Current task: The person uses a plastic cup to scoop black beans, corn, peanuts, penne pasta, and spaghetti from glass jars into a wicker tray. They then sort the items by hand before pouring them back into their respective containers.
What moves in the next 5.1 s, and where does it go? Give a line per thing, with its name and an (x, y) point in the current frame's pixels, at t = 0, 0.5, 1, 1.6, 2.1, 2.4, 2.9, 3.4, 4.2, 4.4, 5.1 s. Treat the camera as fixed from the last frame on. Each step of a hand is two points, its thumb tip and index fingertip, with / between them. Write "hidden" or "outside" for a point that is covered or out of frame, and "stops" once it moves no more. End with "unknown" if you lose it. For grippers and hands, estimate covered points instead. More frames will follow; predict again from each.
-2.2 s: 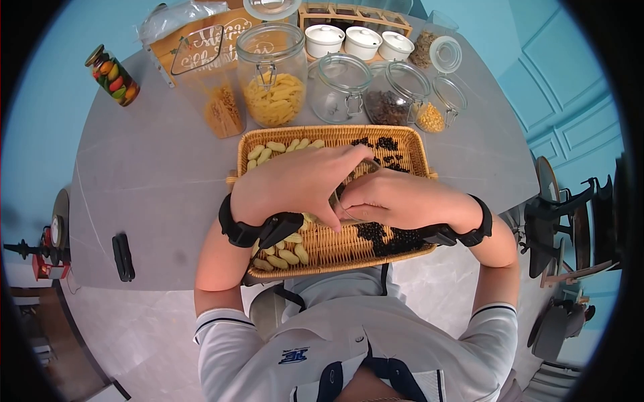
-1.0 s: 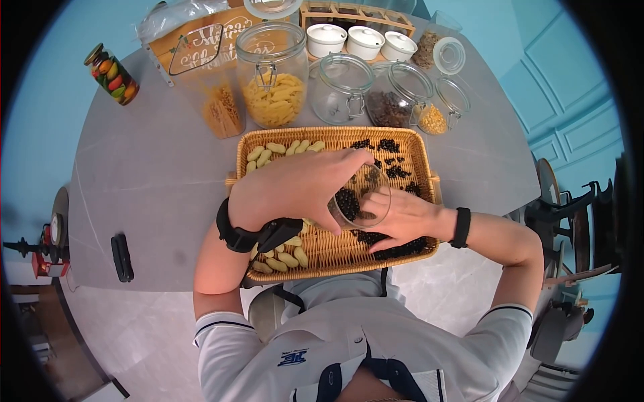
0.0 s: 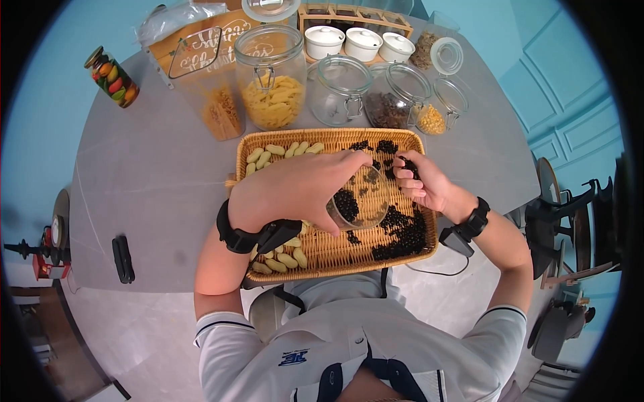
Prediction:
clear plastic cup: (357, 198) (358, 198) (359, 197) (357, 197) (355, 196) (356, 197) (356, 197) (359, 197) (332, 184) (316, 173) (300, 172)
black beans: (410, 169) (408, 167) (411, 166) (391, 177) hidden hidden hidden (348, 203) (321, 186) (307, 178) (286, 177)
left hand: (336, 231)/(366, 161) (336, 231)/(366, 162) (336, 232)/(366, 161) (338, 236)/(357, 172) (340, 235)/(367, 162) (343, 233)/(370, 163) (342, 235)/(369, 162) (339, 233)/(366, 160) (312, 220)/(342, 136) (299, 213)/(323, 129) (281, 211)/(310, 123)
right hand: (398, 154)/(405, 165) (399, 151)/(402, 166) (395, 144)/(414, 169) (364, 156)/(373, 185) (346, 219)/(347, 220) (348, 226)/(352, 226) (357, 224)/(348, 226) (392, 180)/(377, 178) (357, 192)/(342, 159) (372, 186)/(364, 166) (371, 197)/(355, 186)

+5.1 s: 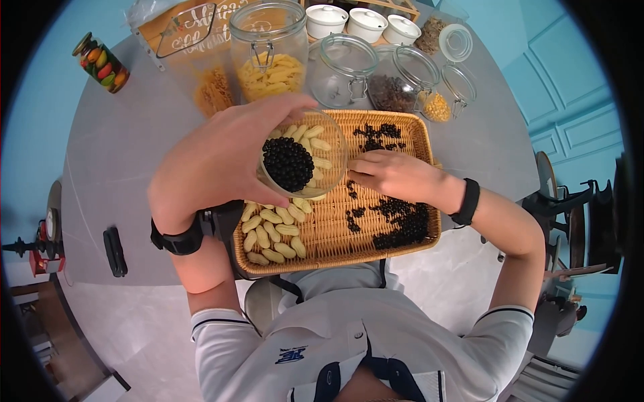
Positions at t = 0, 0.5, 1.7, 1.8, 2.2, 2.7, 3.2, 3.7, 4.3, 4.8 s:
clear plastic cup: (301, 157) (307, 160) (318, 160) (317, 161) (320, 162) (321, 162) (327, 166) (348, 169) (364, 172) (363, 175)
black beans: (287, 164) (293, 167) (304, 168) (303, 168) (305, 167) (306, 167) (313, 172) (335, 173) (350, 175) (351, 177)
left hand: (280, 200)/(313, 103) (283, 201)/(318, 108) (298, 193)/(329, 115) (298, 192)/(328, 115) (299, 193)/(329, 115) (293, 197)/(327, 116) (303, 196)/(337, 120) (323, 204)/(362, 126) (339, 209)/(379, 132) (337, 210)/(380, 134)
right hand: (374, 184)/(357, 172) (368, 202)/(349, 189) (374, 241)/(359, 234) (382, 235)/(373, 229) (394, 211)/(384, 188) (370, 197)/(369, 164) (374, 193)/(385, 189) (395, 136)/(403, 153) (389, 143)/(396, 159) (396, 159)/(382, 165)

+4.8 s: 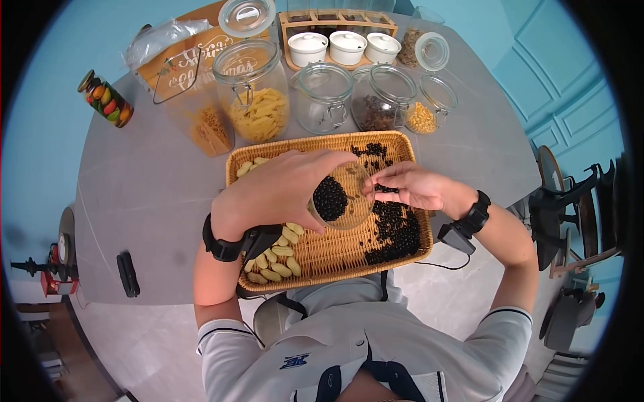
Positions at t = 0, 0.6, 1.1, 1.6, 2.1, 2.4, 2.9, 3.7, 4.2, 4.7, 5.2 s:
right hand: (380, 176)/(368, 184) (361, 198)/(345, 205) (353, 228)/(332, 229) (350, 218)/(323, 220) (373, 202)/(369, 172) (375, 231)/(372, 198) (367, 212)/(374, 207) (382, 159)/(390, 169) (369, 166)/(379, 177) (371, 176)/(366, 191) (365, 167)/(378, 181)

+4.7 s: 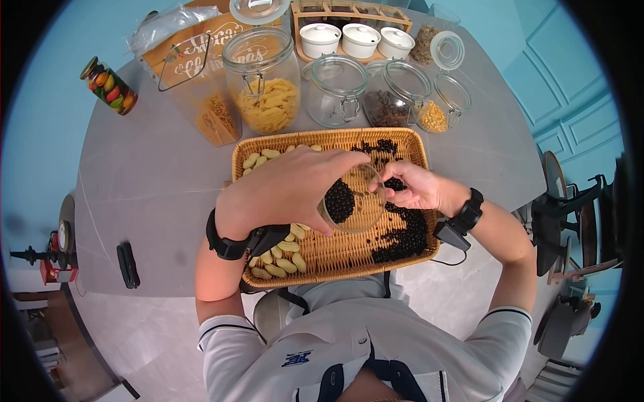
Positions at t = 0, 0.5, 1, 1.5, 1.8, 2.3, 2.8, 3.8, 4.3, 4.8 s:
right hand: (381, 174)/(376, 189) (377, 164)/(388, 179) (363, 196)/(390, 205) (346, 228)/(344, 224) (347, 235)/(340, 233) (388, 200)/(361, 196) (379, 243)/(392, 206) (374, 186)/(386, 201) (381, 199)/(387, 207) (388, 183)/(402, 193)

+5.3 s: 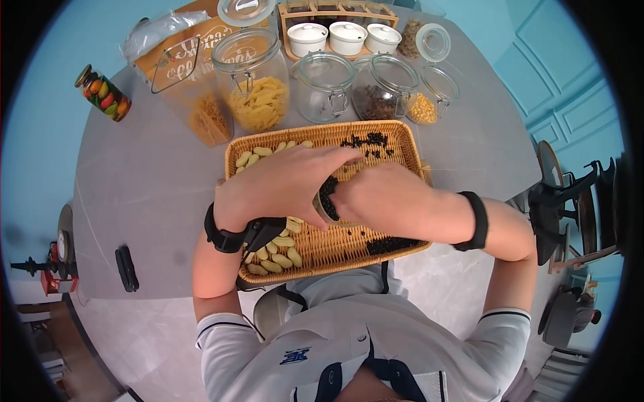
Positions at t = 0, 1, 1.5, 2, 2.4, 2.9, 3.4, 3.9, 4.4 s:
clear plastic cup: (342, 192) (344, 193) (345, 191) (348, 155) (372, 113) (397, 42) (371, 41) (365, 45) (359, 49)
black beans: (329, 197) (339, 209) (342, 203) (352, 165) (371, 134) (398, 56) (386, 51) (379, 55) (375, 58)
left hand: (322, 226)/(357, 154) (324, 232)/(360, 155) (327, 231)/(362, 150) (338, 208)/(344, 102) (326, 140)/(301, 68) (274, 98)/(268, 60) (266, 92)/(260, 61) (215, 71)/(222, 102) (155, 74)/(188, 136)
right hand: (346, 208)/(363, 207) (352, 215)/(329, 213) (358, 207)/(322, 205) (354, 231)/(383, 100) (362, 141)/(393, 63) (383, 58)/(390, 4) (377, 64)/(365, 11) (376, 68)/(354, 18) (379, 68)/(350, 22)

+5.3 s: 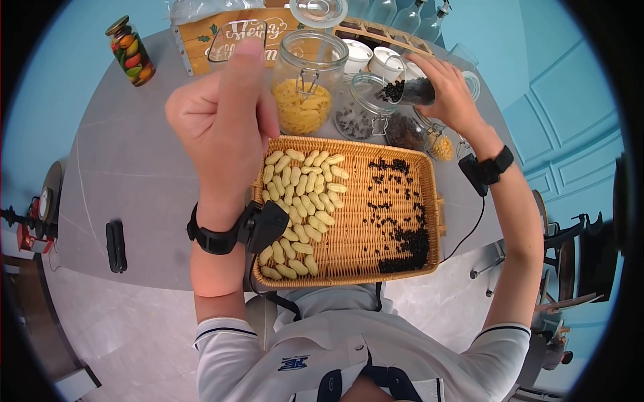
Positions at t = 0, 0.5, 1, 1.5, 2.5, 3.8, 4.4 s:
clear plastic cup: (404, 83) (402, 85) (400, 84) (406, 76) (481, 207) (467, 199) (467, 199)
black beans: (410, 92) (407, 92) (385, 95) (356, 121) stops
left hand: (244, 39)/(261, 126) (238, 46)/(255, 138) (255, 51)/(270, 138) (261, 52)/(273, 140) (358, 99)/(330, 164) (342, 222)/(364, 196) (321, 210)/(328, 161)
right hand: (424, 102)/(408, 56) (423, 100)/(403, 56) (425, 93)/(396, 59) (422, 76)/(384, 62) (473, 209)/(500, 188) (519, 193)/(543, 170) (444, 136)/(458, 111)

